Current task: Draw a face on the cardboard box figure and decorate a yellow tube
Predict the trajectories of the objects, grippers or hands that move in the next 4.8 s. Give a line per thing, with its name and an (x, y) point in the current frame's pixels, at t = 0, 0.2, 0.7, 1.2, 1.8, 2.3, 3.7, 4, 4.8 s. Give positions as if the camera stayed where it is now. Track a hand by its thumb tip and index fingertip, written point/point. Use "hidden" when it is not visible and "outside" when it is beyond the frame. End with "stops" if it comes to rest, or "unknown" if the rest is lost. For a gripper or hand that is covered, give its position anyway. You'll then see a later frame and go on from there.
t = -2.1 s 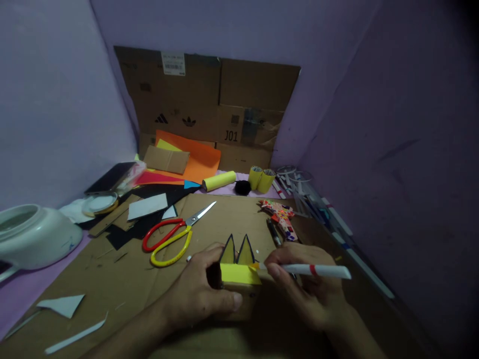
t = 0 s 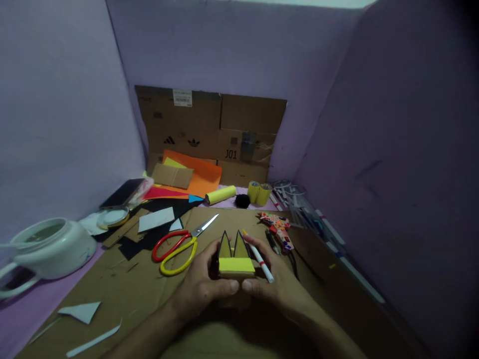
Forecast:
cardboard box figure with pointed ears: (237, 271) (237, 272) (241, 281) stops
white marker with yellow tip and red band: (259, 257) (261, 257) (296, 252) (278, 273) (275, 273) (277, 274) stops
left hand: (241, 286)/(238, 244) (242, 285)/(236, 240) (250, 289)/(247, 265) (249, 293)/(246, 272) (248, 294)/(237, 280) (248, 296)/(238, 279) (249, 295)/(243, 277) (249, 298)/(241, 279) (252, 299)/(242, 280)
right hand: (244, 283)/(243, 238) (241, 283)/(241, 238) (290, 243)/(271, 240) (260, 264)/(248, 263) (257, 266)/(247, 270) (258, 266)/(248, 271) (260, 268)/(250, 273) stops

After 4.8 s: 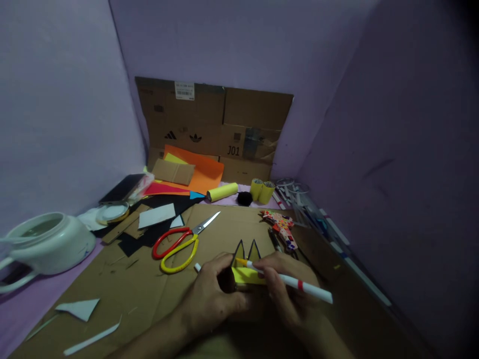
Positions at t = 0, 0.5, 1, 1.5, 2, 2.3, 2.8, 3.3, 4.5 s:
white marker with yellow tip and red band: (284, 279) (289, 279) (287, 276) (286, 277) (303, 261) (301, 262) (292, 270) (300, 266) (312, 265)
right hand: (265, 271)/(253, 273) (268, 269)/(257, 268) (269, 267)/(258, 263) (269, 267)/(257, 270) (286, 250)/(272, 253) (282, 252)/(269, 252) (273, 262)/(263, 272) (281, 257)/(269, 257) (289, 255)/(278, 261)

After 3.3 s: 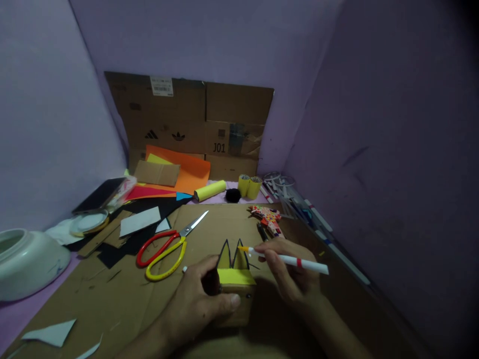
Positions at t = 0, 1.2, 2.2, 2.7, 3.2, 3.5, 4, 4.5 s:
white marker with yellow tip and red band: (284, 259) (295, 257) (287, 259) (285, 259) (281, 262) (289, 259) (285, 262) (282, 265)
right hand: (267, 252)/(255, 254) (274, 250)/(263, 257) (268, 253)/(262, 267) (266, 254)/(258, 265) (263, 259)/(257, 271) (269, 254)/(260, 262) (268, 256)/(260, 266) (265, 260)/(256, 270)

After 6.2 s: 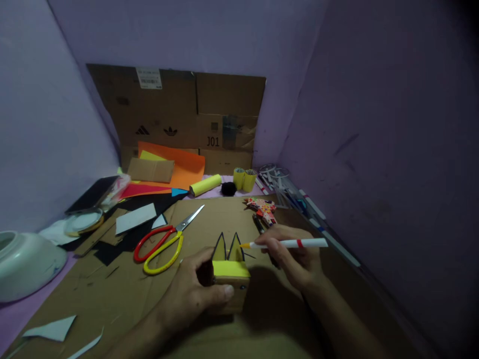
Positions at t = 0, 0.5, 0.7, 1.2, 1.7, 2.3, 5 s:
cardboard box figure with pointed ears: (231, 278) (231, 279) (231, 278) (218, 259) (224, 250) (224, 248) (218, 248)
white marker with yellow tip and red band: (285, 244) (284, 246) (274, 249) (251, 241) (252, 242) (250, 238) (233, 236)
left hand: (236, 292)/(233, 268) (234, 292)/(234, 267) (234, 291)/(233, 266) (222, 268)/(217, 226) (221, 275)/(211, 222) (218, 266)/(212, 227) (209, 249)/(196, 226)
right hand: (266, 241)/(256, 251) (264, 242)/(255, 251) (256, 248)/(250, 260) (232, 264)/(240, 219) (233, 255)/(239, 222) (231, 260)/(235, 226) (243, 260)/(232, 254)

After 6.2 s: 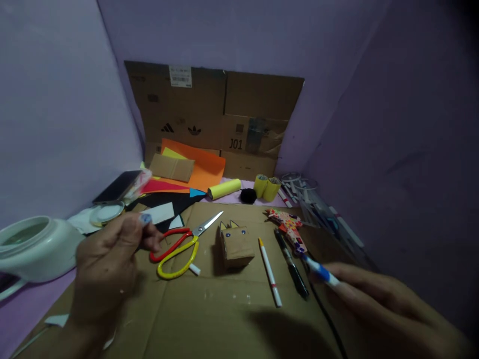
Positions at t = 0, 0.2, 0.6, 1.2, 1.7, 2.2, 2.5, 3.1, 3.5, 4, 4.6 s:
cardboard box figure with pointed ears: (237, 245) (237, 245) (243, 255) (250, 284) (264, 295) (264, 296) (264, 298) (265, 296) (265, 296) (264, 297) (247, 269)
white marker with blue tip: (333, 282) (279, 233) (271, 247) (304, 253) (341, 261) (316, 269) (311, 268) (308, 269) (309, 272) (310, 274) (325, 262)
white cap of the blue marker: (145, 219) (194, 247) (202, 261) (214, 283) (225, 301) stops
left hand: (155, 221)/(162, 233) (195, 243)/(197, 241) (229, 248)/(222, 241) (244, 291)/(247, 250) (258, 316)/(256, 260) (256, 312)/(255, 259) (255, 301)/(255, 261) (265, 318)/(261, 261) (257, 315)/(255, 264) (251, 319)/(250, 269) (245, 281)/(225, 242)
right hand: (316, 271)/(304, 265) (260, 234)/(268, 242) (245, 253)/(259, 253) (298, 245)/(297, 220) (319, 251)/(295, 249) (285, 252)/(280, 258) (280, 253)/(275, 260) (277, 256)/(272, 262) (278, 257)/(273, 267) (277, 261)/(275, 274) (300, 243)/(292, 236)

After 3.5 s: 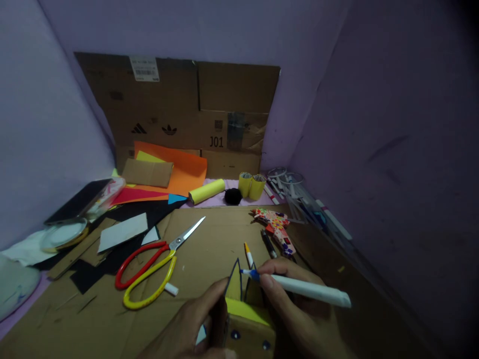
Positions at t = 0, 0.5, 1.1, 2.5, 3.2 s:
cardboard box figure with pointed ears: (249, 321) (248, 321) (229, 286) (219, 268) (219, 268)
white marker with blue tip: (296, 286) (297, 289) (313, 271) (303, 303) (309, 318)
white cap of the blue marker: (201, 335) (201, 335) (201, 335) (207, 333) (217, 333)
left hand: (235, 354)/(239, 278) (229, 358)/(233, 284) (224, 306)/(207, 254) (214, 320)/(215, 311) (239, 349)/(235, 327)
right hand: (260, 272)/(257, 282) (260, 277)/(259, 291) (285, 252)/(277, 241) (273, 298)/(258, 290) (275, 311)/(261, 318)

